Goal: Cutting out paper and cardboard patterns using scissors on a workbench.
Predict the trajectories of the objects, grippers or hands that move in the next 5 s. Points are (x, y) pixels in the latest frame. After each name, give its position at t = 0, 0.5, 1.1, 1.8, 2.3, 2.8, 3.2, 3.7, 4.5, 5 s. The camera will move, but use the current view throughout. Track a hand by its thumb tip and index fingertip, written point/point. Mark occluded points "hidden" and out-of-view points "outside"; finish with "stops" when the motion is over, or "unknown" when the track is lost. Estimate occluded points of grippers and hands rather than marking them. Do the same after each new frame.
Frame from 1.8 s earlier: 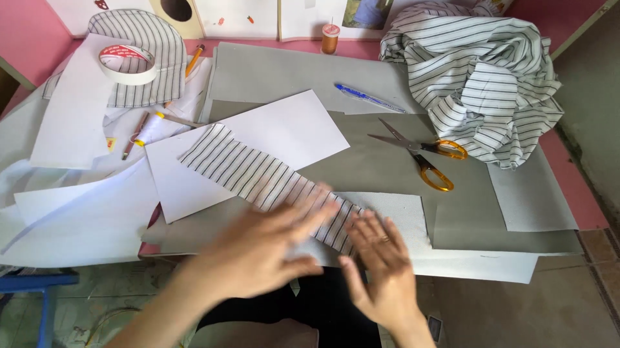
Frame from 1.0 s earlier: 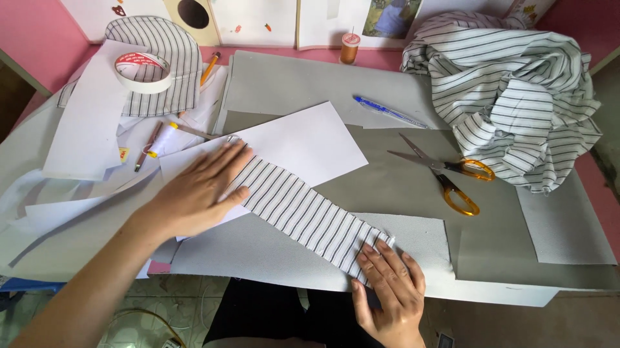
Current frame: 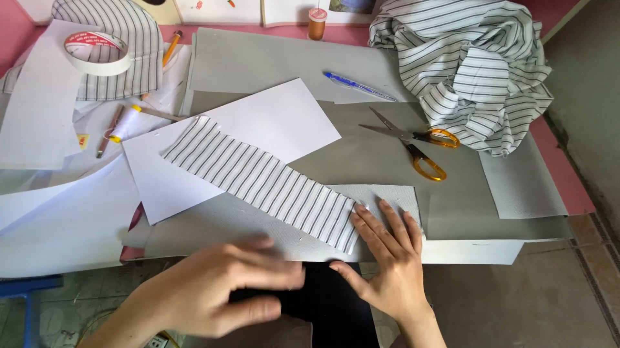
left hand: (279, 312)/(305, 287) (307, 256)/(316, 199) (306, 347)/(347, 347) (260, 340)/(273, 311) (292, 335)/(306, 300) outside outside (329, 290)/(343, 234) (337, 269)/(339, 217) (234, 209)/(250, 173)
right hand: (332, 264)/(353, 217) (336, 260)/(358, 215) (359, 259)/(371, 208) outside/(291, 343) (326, 306)/(322, 281) (346, 289)/(353, 260) (360, 305)/(364, 319) (314, 283)/(340, 234) (321, 282)/(347, 244) (323, 281)/(342, 246)

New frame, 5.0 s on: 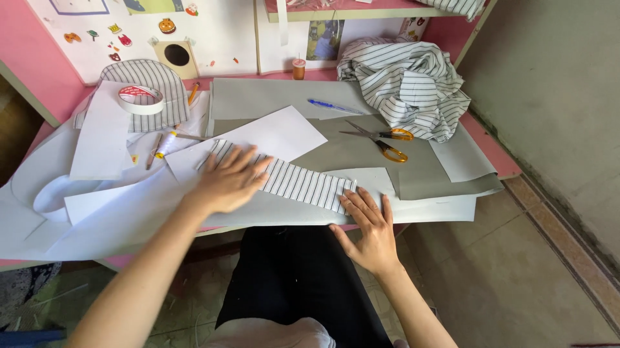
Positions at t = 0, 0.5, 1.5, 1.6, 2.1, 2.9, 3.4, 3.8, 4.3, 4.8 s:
striped fabric strip with grey card backing: (279, 179) (279, 179) (275, 145) (265, 138) (271, 145) (263, 133) (253, 124) (251, 119) (253, 118) (242, 77)
orange-handled scissors: (376, 138) (376, 138) (376, 138) (376, 138) (379, 141) (390, 131) (336, 117) (302, 111) (321, 108) (309, 111)
left hand: (264, 178)/(270, 159) (239, 182)/(232, 149) (265, 118)/(275, 119) (264, 110)/(270, 111) (281, 140)/(273, 125) (272, 133)/(266, 118) (267, 125)/(257, 110) (267, 119)/(255, 107) (284, 133)/(271, 125) (269, 84)/(257, 72)
right hand: (330, 226)/(340, 198) (331, 226)/(339, 199) (401, 140)/(396, 128) (393, 151)/(394, 143) (395, 151)/(386, 134) (393, 146)/(397, 123) (322, 122)/(331, 105) (286, 125)/(291, 109) (301, 108)/(307, 105) (301, 104)/(295, 109)

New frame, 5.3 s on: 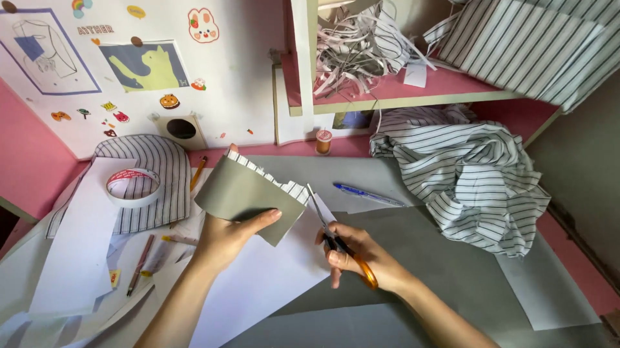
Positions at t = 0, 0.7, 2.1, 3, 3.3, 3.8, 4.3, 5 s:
striped fabric strip with grey card backing: (239, 190) (244, 197) (241, 197) (239, 201) (237, 199) (235, 199) (237, 199) (244, 203)
orange-handled scissors: (332, 237) (327, 246) (325, 248) (327, 254) stops
left hand: (279, 213)/(238, 149) (282, 225)/(250, 157) (276, 227)/(263, 177) (272, 227)/(274, 195) (269, 231)/(270, 199) (266, 233)/(265, 201) (271, 239)/(270, 207) (275, 237)/(275, 206)
right hand: (326, 256)/(323, 250) (320, 271)/(313, 259) (320, 273)/(314, 260) (316, 276)/(314, 259) (314, 277)/(312, 259) (314, 278)/(313, 261) (319, 275)/(315, 261) (313, 278)/(313, 263)

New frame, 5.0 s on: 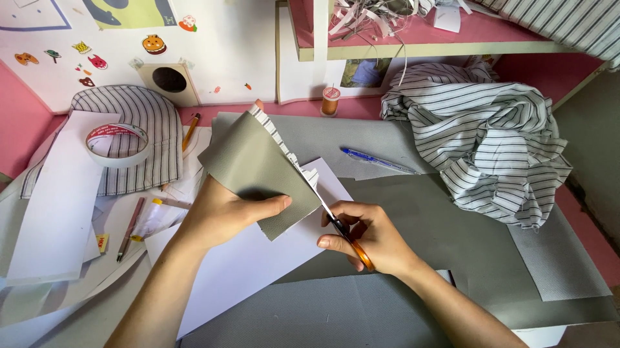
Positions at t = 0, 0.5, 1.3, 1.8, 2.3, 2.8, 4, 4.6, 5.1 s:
striped fabric strip with grey card backing: (245, 159) (244, 160) (259, 167) (259, 167) (265, 172) stops
left hand: (280, 199)/(281, 164) (275, 199)/(277, 168) (292, 211)/(298, 178) (292, 217)/(299, 183) (296, 223)/(305, 190) (296, 231)/(303, 195) (301, 186)/(288, 166) (304, 194)/(297, 177) (300, 195)/(296, 177)

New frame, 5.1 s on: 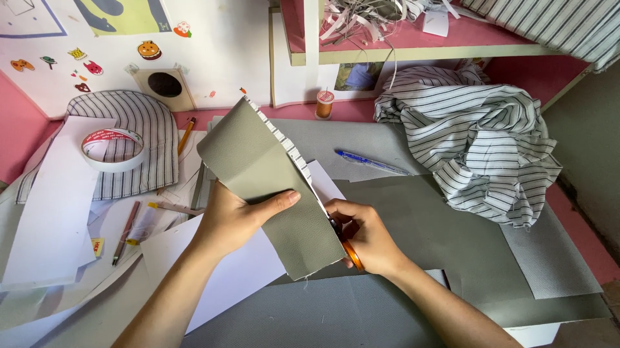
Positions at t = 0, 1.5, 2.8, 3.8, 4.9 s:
striped fabric strip with grey card backing: (262, 174) (276, 184) (273, 175) (278, 178) (292, 185)
left hand: (293, 197)/(289, 179) (305, 212)/(302, 198) (295, 189)/(279, 163) (306, 196)/(289, 169) (321, 215)/(306, 187)
right hand: (322, 246)/(314, 225) (320, 238)/(315, 224) (315, 233)/(315, 217) (317, 231)/(315, 221) (325, 228)/(317, 210)

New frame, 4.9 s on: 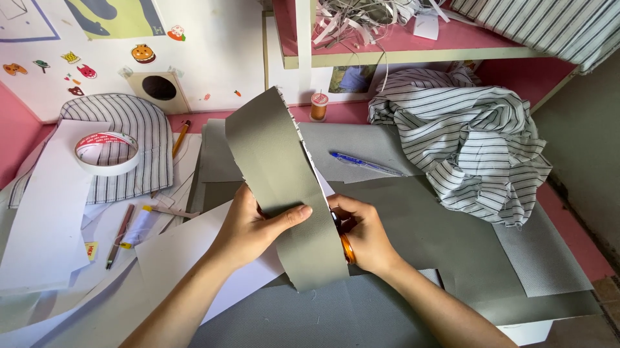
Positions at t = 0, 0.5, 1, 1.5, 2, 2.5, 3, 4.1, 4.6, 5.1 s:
striped fabric strip with grey card backing: (286, 187) (269, 195) (286, 205) (284, 205) (280, 212) (281, 218) (294, 227) (296, 239) stops
orange-handled scissors: (335, 217) (326, 222) (332, 221) (330, 219) (327, 222) (327, 225) (328, 220) (325, 226) (324, 225) (322, 221)
left hand: (314, 216)/(300, 188) (270, 176)/(249, 147) (288, 192)/(267, 167) (287, 190)/(262, 163) (284, 183)/(259, 156) (275, 172)/(257, 163) (295, 177)/(274, 167) (290, 176)/(275, 182) stops
right hand: (319, 229)/(311, 211) (320, 243)/(307, 227) (315, 230)/(308, 216) (306, 229)/(304, 216) (317, 241)/(309, 225) (313, 237)/(307, 224) (306, 232)/(306, 216) (298, 239)/(300, 223) (301, 236)/(302, 221) (305, 237)/(302, 222)

